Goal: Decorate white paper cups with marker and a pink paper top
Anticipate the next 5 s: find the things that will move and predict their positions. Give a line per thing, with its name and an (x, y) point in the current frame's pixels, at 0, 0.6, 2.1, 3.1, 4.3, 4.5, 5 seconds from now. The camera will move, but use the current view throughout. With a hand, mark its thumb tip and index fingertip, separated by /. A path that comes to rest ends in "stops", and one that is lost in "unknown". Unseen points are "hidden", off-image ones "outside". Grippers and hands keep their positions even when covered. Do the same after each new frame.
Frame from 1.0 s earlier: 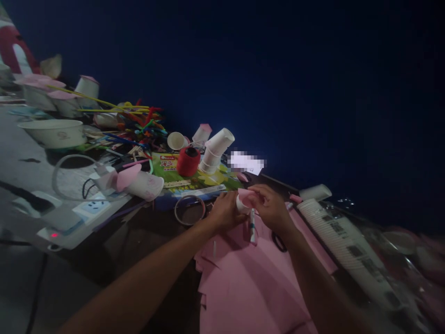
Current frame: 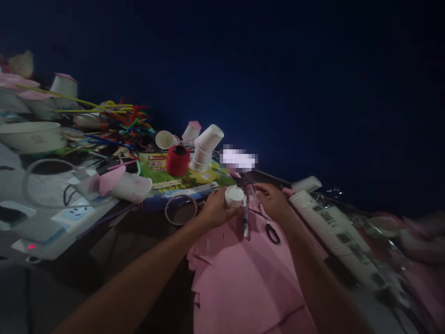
small glue bottle: (250, 196) hidden (250, 190) (235, 198) (239, 198) (244, 190) (244, 195)
left hand: (238, 209)/(234, 192) (241, 215)/(235, 197) (239, 216)/(239, 194) (241, 215)/(238, 199) (240, 214)/(240, 195) (240, 216)/(240, 193) (240, 214)/(239, 199)
right hand: (258, 191)/(252, 186) (235, 194)/(232, 191) (248, 187)/(248, 187) (240, 197)/(227, 189) (248, 195)/(234, 189) (249, 189)/(237, 182) (239, 197)/(227, 190)

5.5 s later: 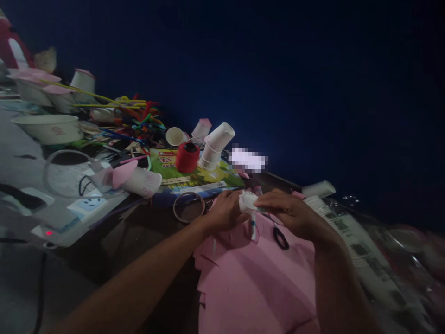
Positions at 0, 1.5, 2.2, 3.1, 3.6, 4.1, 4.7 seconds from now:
small glue bottle: (254, 201) (249, 200) (274, 187) (276, 185) (265, 194) (269, 196) (262, 196)
right hand: (268, 207)/(252, 206) (256, 207)/(243, 206) (274, 189)/(273, 184) (273, 185)/(274, 182) (261, 197)/(265, 190) (275, 192)/(269, 192) (288, 203)/(285, 199)

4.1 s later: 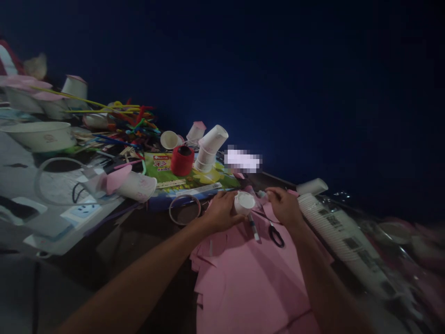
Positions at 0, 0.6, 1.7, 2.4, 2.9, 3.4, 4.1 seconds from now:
white paper cup: (244, 203) (244, 203) (244, 203) (238, 207) (240, 210) (226, 197) (208, 181)
pink paper circle: hidden (275, 210) (255, 197) (237, 199) (242, 200) (229, 187) (211, 169)
right hand: (268, 192)/(263, 192) (282, 201)/(279, 198) (252, 189)/(248, 187) (236, 205)/(233, 190) (249, 202)/(250, 177) (248, 203)/(246, 182) (258, 191)/(260, 181)

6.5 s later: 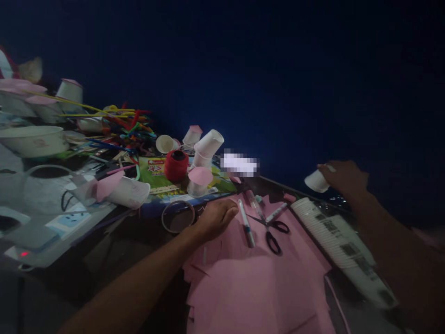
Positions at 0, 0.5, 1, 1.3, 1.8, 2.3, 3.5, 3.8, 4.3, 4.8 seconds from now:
short stack of white paper cups: (321, 179) (305, 172) (265, 196) (257, 210) (301, 188) hidden (316, 195) stops
white paper cup: hidden hidden (242, 210) (244, 217) (246, 210) (239, 204) (235, 202) (232, 203) (236, 207) (236, 211)
left hand: (238, 207)/(237, 217) (244, 217)/(240, 197) (250, 228)/(246, 197) (253, 236)/(242, 192) (247, 222)/(243, 197) (244, 215)/(240, 191) (237, 214)/(230, 184) (232, 215)/(231, 186) (234, 220)/(235, 188) (233, 208)/(231, 183)
right hand: (320, 165)/(327, 166) (322, 155)/(315, 156) (279, 178)/(276, 174) (263, 191)/(261, 187) (309, 169)/(305, 171) unknown

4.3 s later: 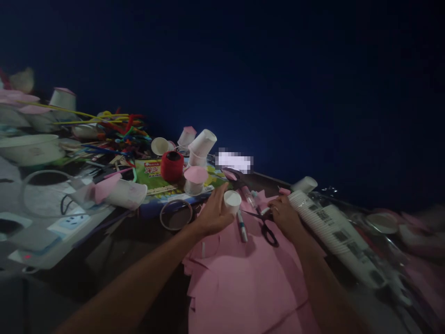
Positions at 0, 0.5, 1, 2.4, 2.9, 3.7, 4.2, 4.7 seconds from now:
white marker with pink tip: (268, 209) (274, 208) hidden (270, 200) (271, 201) (298, 190) (259, 205) (266, 207)
left hand: (230, 215)/(229, 184) (227, 202)/(224, 179) (233, 206)/(234, 187) (242, 209)/(238, 213) (246, 212)/(243, 212) (211, 180)/(216, 177) (225, 198)/(223, 195) (234, 217)/(234, 200)
right hand: (273, 206)/(265, 205) (276, 204)/(269, 202) (278, 200)/(276, 197) (270, 200)/(269, 202) (270, 201)/(268, 203) (291, 187)/(293, 183) (246, 215)/(253, 199) (256, 214)/(261, 203)

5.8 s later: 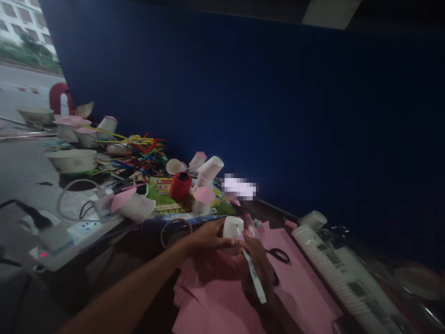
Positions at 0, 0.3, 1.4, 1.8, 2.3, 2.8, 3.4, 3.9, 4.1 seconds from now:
white marker with pink tip: (253, 273) (253, 273) (255, 272) (256, 271) (260, 269) (263, 268) (256, 272) (259, 271) (262, 268)
right hand: (242, 257)/(240, 242) (243, 256)/(240, 243) (244, 255)/(242, 244) (246, 253)/(243, 243) (249, 252)/(246, 241) (253, 251)/(249, 242) (244, 256)/(242, 243) (247, 255)/(243, 244) (250, 252)/(246, 243)

